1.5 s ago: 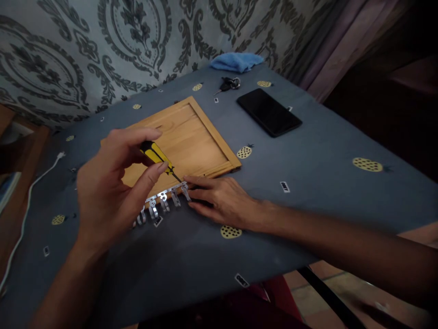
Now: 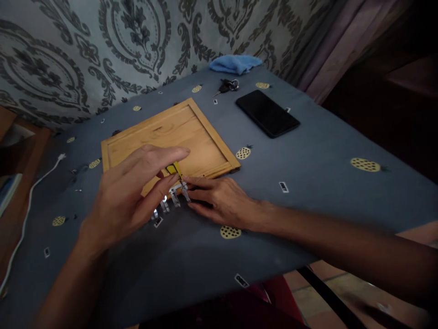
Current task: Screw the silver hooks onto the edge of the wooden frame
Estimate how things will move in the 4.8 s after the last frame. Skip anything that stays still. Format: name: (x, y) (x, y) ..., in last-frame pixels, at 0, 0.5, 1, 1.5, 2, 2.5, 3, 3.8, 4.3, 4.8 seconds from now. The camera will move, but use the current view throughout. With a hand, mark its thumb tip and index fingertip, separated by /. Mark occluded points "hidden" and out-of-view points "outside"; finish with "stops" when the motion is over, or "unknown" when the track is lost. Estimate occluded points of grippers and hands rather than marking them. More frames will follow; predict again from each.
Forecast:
yellow and black screwdriver: (177, 171) (173, 161) (169, 162) (168, 164) (162, 162) (168, 164) (172, 167) (164, 160) (165, 163) (169, 166)
left hand: (173, 177)/(192, 153) (175, 162)/(180, 134) (172, 160)/(176, 134) (177, 159)/(179, 139) (165, 159)/(169, 134) (171, 164)/(176, 141) (179, 165)/(185, 145) (168, 160)/(171, 131) (169, 164)/(172, 138) (172, 168)/(180, 143)

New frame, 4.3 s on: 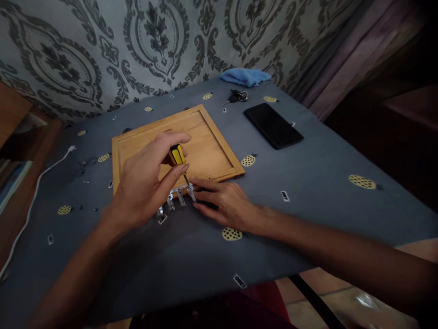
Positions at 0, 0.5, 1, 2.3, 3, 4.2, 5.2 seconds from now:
yellow and black screwdriver: (181, 162) (184, 165) (185, 165) (175, 155) (182, 162) stops
left hand: (184, 164)/(190, 140) (186, 167)/(197, 145) (191, 166)/(195, 145) (176, 158)/(188, 132) (181, 165)/(192, 141) (186, 164)/(194, 148) (183, 167)/(193, 146)

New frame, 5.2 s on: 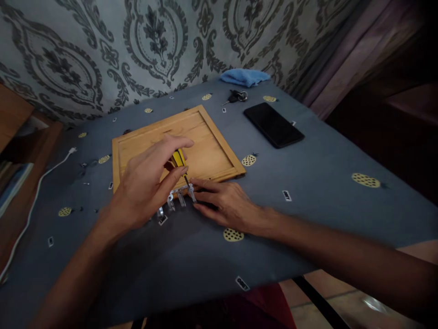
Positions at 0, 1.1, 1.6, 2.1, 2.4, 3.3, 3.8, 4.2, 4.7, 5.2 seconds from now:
yellow and black screwdriver: (181, 164) (180, 164) (181, 165) (182, 165) (181, 165) (189, 180) (191, 180) (190, 182) (192, 182) (171, 172)
left hand: (182, 166)/(192, 145) (183, 166)/(192, 146) (187, 166)/(197, 148) (188, 166)/(195, 148) (188, 165)/(193, 150) (209, 130)/(211, 132) (227, 118)/(217, 134) (224, 126)/(218, 139) (230, 125)/(217, 144) (169, 105)/(172, 126)

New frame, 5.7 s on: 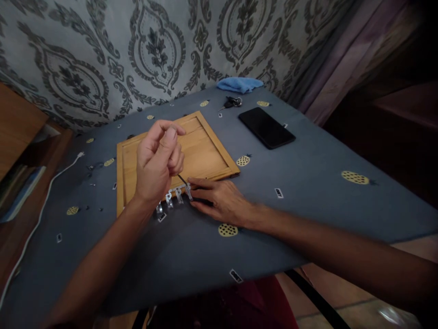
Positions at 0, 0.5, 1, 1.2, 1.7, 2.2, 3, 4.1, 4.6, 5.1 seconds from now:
yellow and black screwdriver: (178, 175) (183, 177) (183, 162) (179, 156) (179, 155) (179, 167) (181, 172) (183, 172) (184, 172) (179, 174)
left hand: (182, 123)/(181, 135) (196, 140)/(198, 147) (208, 141)/(208, 157) (205, 136)/(205, 155) (203, 131)/(207, 151) (199, 128)/(195, 153) (185, 119)/(187, 146) (194, 124)/(193, 143) (204, 125)/(200, 149) (185, 125)/(191, 146)

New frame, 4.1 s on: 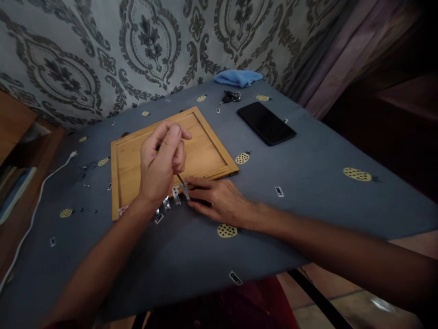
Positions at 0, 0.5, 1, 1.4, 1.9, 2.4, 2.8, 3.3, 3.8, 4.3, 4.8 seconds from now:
yellow and black screwdriver: (177, 174) (178, 174) (173, 176) (161, 170) (124, 178) (158, 174) (162, 174) (171, 164) (169, 166) (168, 158) (178, 161)
left hand: (188, 122)/(188, 142) (199, 123)/(195, 148) (177, 123)/(186, 145) (156, 109)/(172, 139) (104, 136)/(117, 152) (162, 144)/(170, 153) (169, 146)/(176, 155) (193, 136)/(187, 147) (190, 138)/(198, 143) (193, 135)/(196, 152) (205, 138)/(208, 154)

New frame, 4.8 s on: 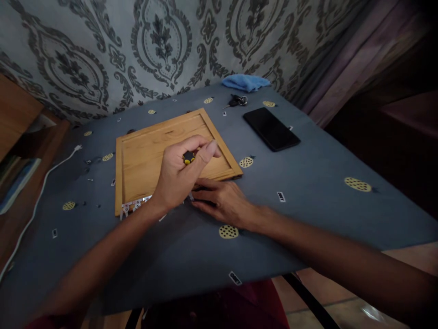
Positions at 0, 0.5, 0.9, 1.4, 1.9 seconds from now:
yellow and black screwdriver: (189, 161) (138, 166) (108, 179) (92, 181) (133, 160)
left hand: (218, 140)/(218, 156) (160, 133)/(169, 155) (72, 135)/(106, 153) (44, 137)/(75, 156) (116, 132)/(117, 130)
right hand: (192, 201)/(188, 199) (194, 201)/(189, 196) (196, 202)/(190, 195) (203, 194)/(194, 189) (203, 193)/(194, 189)

